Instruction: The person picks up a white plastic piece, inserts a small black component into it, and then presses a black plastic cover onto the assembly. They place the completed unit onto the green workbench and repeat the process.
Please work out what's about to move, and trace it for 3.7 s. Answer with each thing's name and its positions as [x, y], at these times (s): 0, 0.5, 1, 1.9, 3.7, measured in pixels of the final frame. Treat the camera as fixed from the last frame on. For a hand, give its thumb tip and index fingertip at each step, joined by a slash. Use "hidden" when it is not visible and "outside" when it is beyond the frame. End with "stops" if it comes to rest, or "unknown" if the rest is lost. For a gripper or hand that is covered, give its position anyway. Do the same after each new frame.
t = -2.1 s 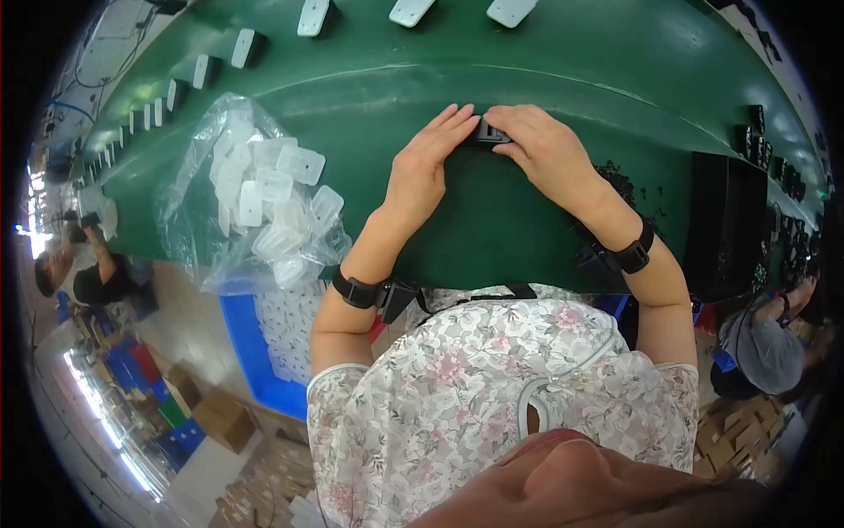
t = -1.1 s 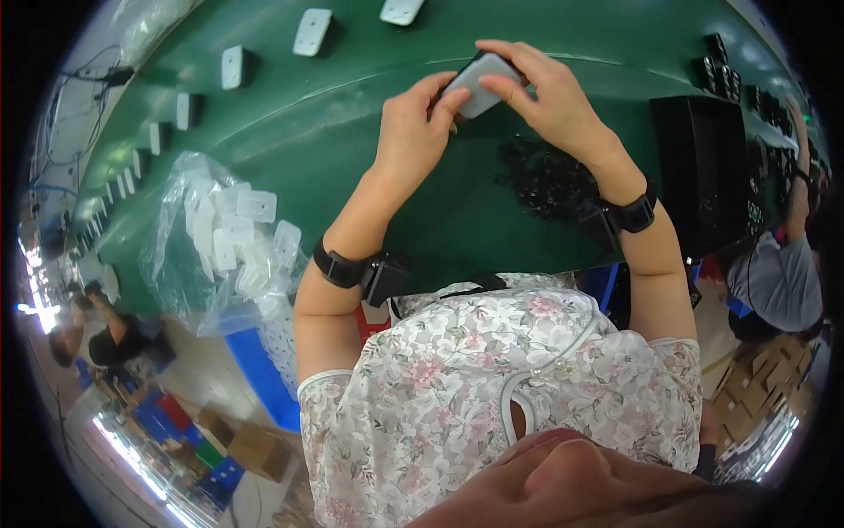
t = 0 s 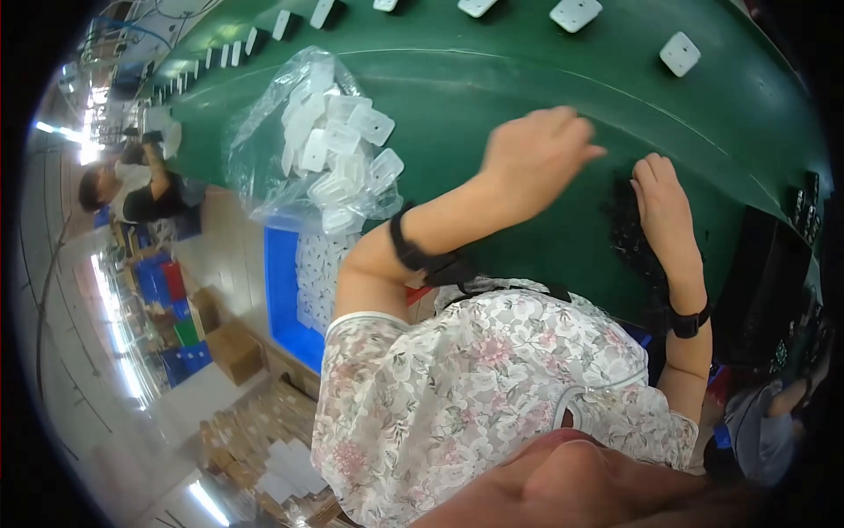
white plastic cover: [342, 137] [360, 123] [616, 180] [627, 141] [557, 125]
small black pin: hidden [640, 153] [621, 158] [610, 154] [538, 118]
left hand: [588, 155]/[578, 136] [386, 118]/[393, 104] [610, 160]/[619, 146] [604, 155]/[605, 153] [532, 93]/[538, 96]
right hand: [640, 183]/[641, 173] [649, 152]/[647, 147] [632, 162]/[634, 164] [616, 167]/[625, 171] [741, 129]/[757, 114]

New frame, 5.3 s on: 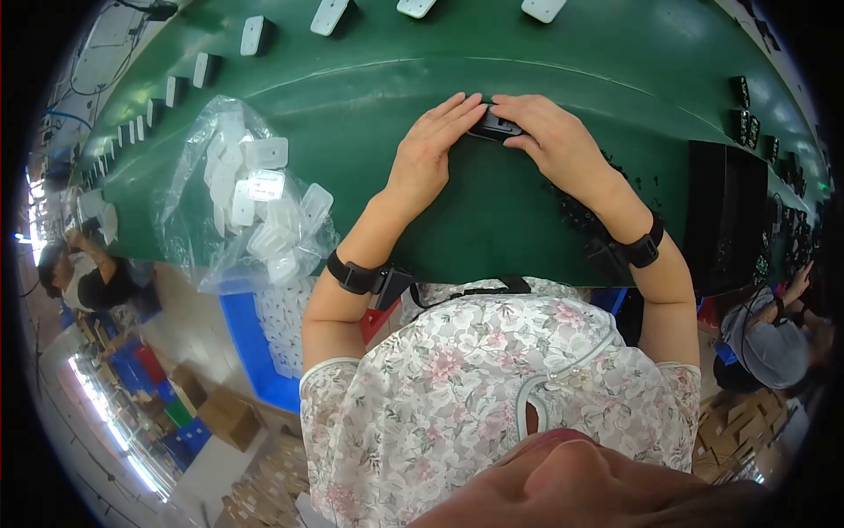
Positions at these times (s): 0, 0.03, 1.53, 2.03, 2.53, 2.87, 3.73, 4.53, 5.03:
white plastic cover: hidden hidden [265, 163] [265, 163] [265, 163] [276, 148] [535, 156] [542, 135] [535, 130]
left hand: [449, 134]/[481, 107] [449, 135]/[482, 108] [344, 30]/[353, 38] [339, 33]/[317, 45] [265, 150]/[257, 136] [278, 152]/[284, 134] [526, 144]/[531, 134] [518, 149]/[520, 138] [518, 148]/[516, 146]
right hand: [513, 140]/[496, 107] [513, 141]/[496, 108] [550, 104]/[543, 67] [563, 154]/[573, 139] [550, 143]/[554, 136] [561, 123]/[565, 120] [546, 134]/[551, 124] [547, 146]/[554, 141] [533, 151]/[541, 141]

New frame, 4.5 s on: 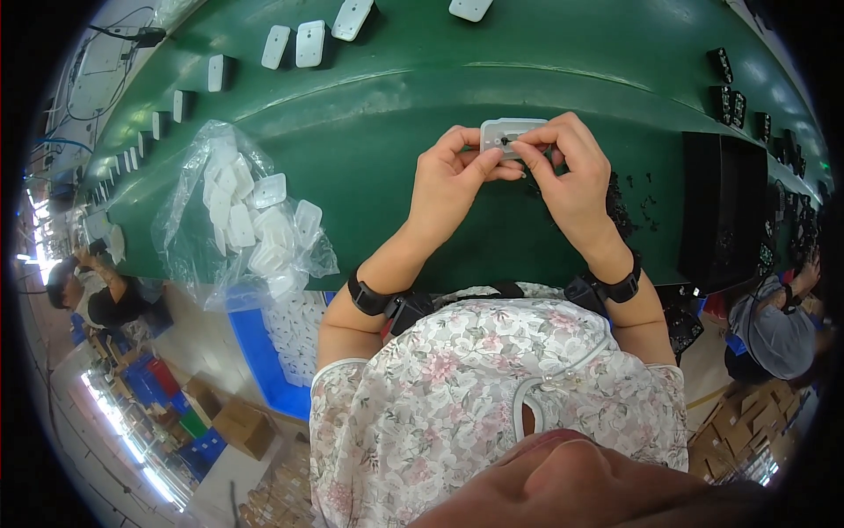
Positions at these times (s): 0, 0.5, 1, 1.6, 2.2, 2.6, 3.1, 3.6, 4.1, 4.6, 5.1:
white plastic cover: [512, 137] [505, 133] [560, 162] [431, 129] [436, 119] [502, 121] [493, 122] [483, 122] [470, 123] [373, 13] [357, 28]
small black pin: [505, 140] [501, 143] [441, 128] [389, 120] [389, 108] hidden hidden hidden hidden hidden hidden
black plastic housing: hidden hidden hidden hidden [769, 251] [587, 120] [487, 120] [494, 122] [474, 94] hidden hidden
left hand: [495, 150]/[498, 138] [495, 150]/[493, 148] [495, 163]/[497, 160] [378, 98]/[381, 97] [410, 123]/[376, 85] [445, 130]/[457, 98] [443, 139]/[471, 106] [471, 148]/[480, 109] [464, 122]/[459, 105] [363, 21]/[372, 30] [374, 39]/[348, 45]
right hand: [523, 145]/[530, 139] [511, 150]/[519, 139] [514, 161]/[534, 155] [785, 238]/[789, 251] [781, 240]/[786, 240] [599, 147]/[611, 115] [508, 132]/[495, 100] [509, 134]/[494, 100] [491, 113]/[478, 73] [596, 63]/[590, 48] [552, 178]/[553, 156]

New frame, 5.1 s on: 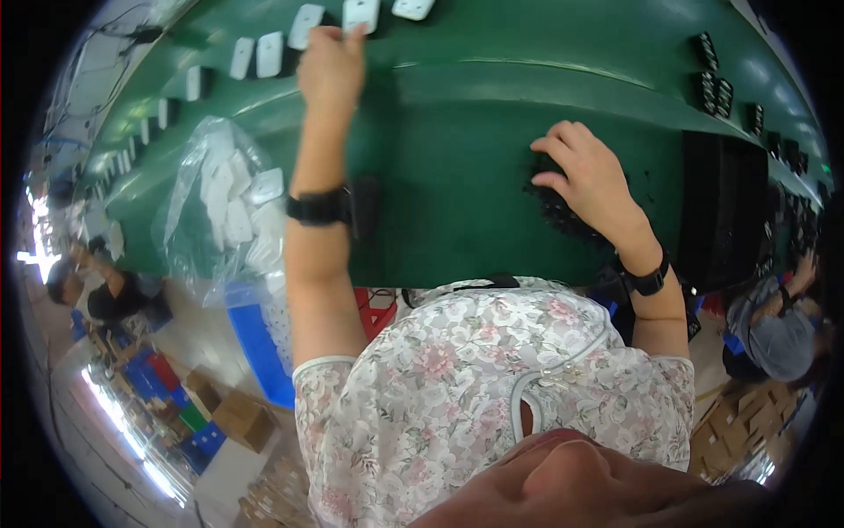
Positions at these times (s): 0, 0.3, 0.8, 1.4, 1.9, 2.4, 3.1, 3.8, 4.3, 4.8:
white plastic cover: [266, 186] [266, 186] [274, 169] [342, 147] [505, 127] [512, 142] [512, 136] [507, 128] [451, 117] [501, 118]
small black pin: hidden hidden [524, 142] [516, 135] [511, 144] [508, 144] [508, 144] [482, 128] [433, 117] hidden
black plastic housing: hidden hidden hidden hidden hidden hidden hidden hidden [646, 44] [528, 103]
left hand: [370, 29]/[344, 35] [372, 161]/[360, 157] [271, 170]/[266, 156] [341, 162]/[335, 132] [490, 150]/[504, 133] [496, 153]/[500, 139] [500, 151]/[497, 146] [462, 116]/[477, 116] [447, 121]/[416, 93] [466, 128]/[476, 86]
right hand: [548, 171]/[549, 149] [546, 164]/[549, 156] [544, 143]/[533, 133] [530, 138]/[524, 126] [521, 146]/[519, 124] [530, 146]/[537, 142] [519, 150]/[532, 141] [546, 112]/[564, 89] [635, 51]/[651, 39] [548, 120]/[550, 88]

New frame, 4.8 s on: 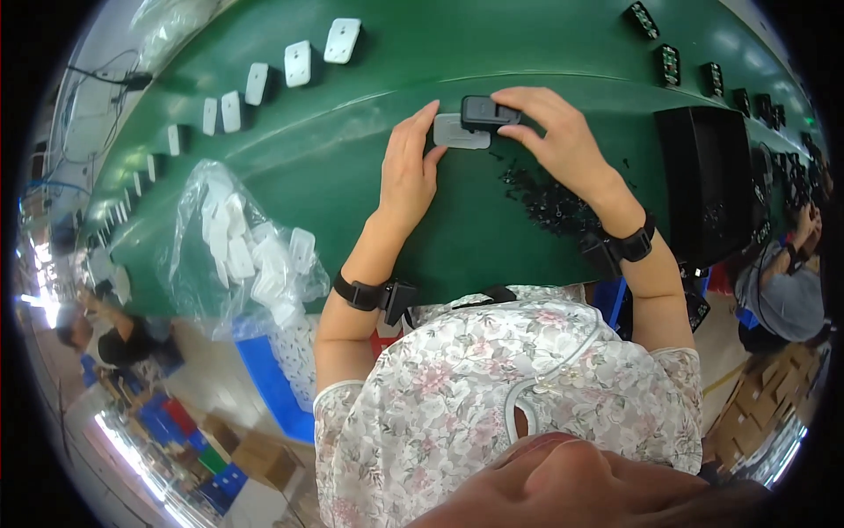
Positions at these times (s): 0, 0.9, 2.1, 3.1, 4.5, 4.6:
white plastic cover: [460, 131] [453, 119] [367, 37] stops
black plastic housing: [489, 112] [467, 103] hidden hidden hidden hidden
white plastic cover: hidden hidden [297, 254] [434, 150] [460, 141] [462, 142]
small black pin: hidden hidden hidden [475, 136] [466, 151] [466, 153]
left hand: [437, 148]/[437, 105] [455, 126]/[450, 92] [411, 118]/[389, 119] [442, 163]/[431, 125] [460, 158]/[462, 153] [459, 159]/[461, 154]
right hand: [512, 125]/[507, 93] [486, 112]/[473, 80] [505, 150]/[504, 144] [484, 133]/[481, 131] [470, 160]/[483, 153] [473, 156]/[485, 147]

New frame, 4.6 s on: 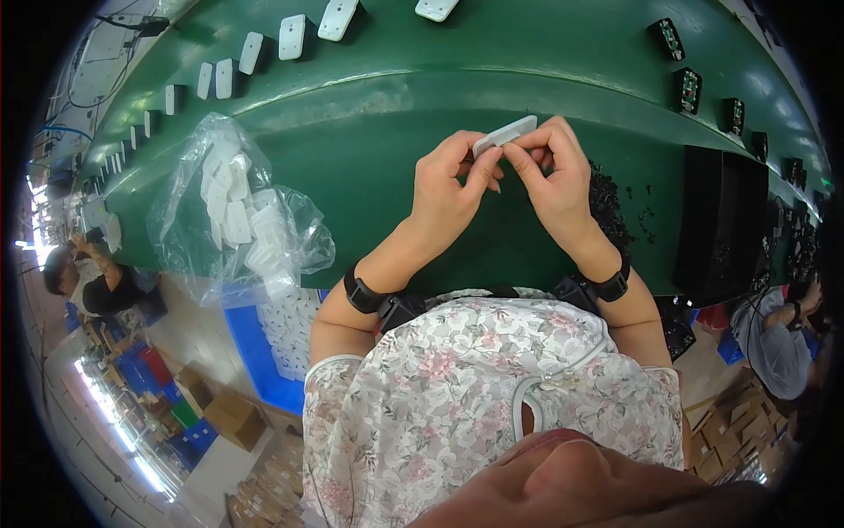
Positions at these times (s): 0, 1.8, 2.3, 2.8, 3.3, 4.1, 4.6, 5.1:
white plastic cover: [505, 135] hidden hidden [530, 97] [521, 56] outside stops
black plastic housing: [666, 40] [500, 125] [514, 125] [546, 79] hidden hidden hidden hidden
white plastic cover: hidden hidden hidden hidden hidden hidden [220, 215] [532, 134]
left hand: [494, 150]/[496, 145] [452, 135]/[473, 103] [478, 146]/[496, 112] [508, 101]/[501, 83] outside/[508, 9] [255, 213]/[236, 207] [221, 211]/[213, 199] [524, 158]/[541, 142]
right hand: [509, 150]/[523, 143] [509, 137]/[506, 106] [522, 131]/[513, 97] [538, 101]/[531, 59] [536, 184]/[534, 165] [547, 148]/[547, 139] [556, 122]/[551, 123] [554, 148]/[549, 120]

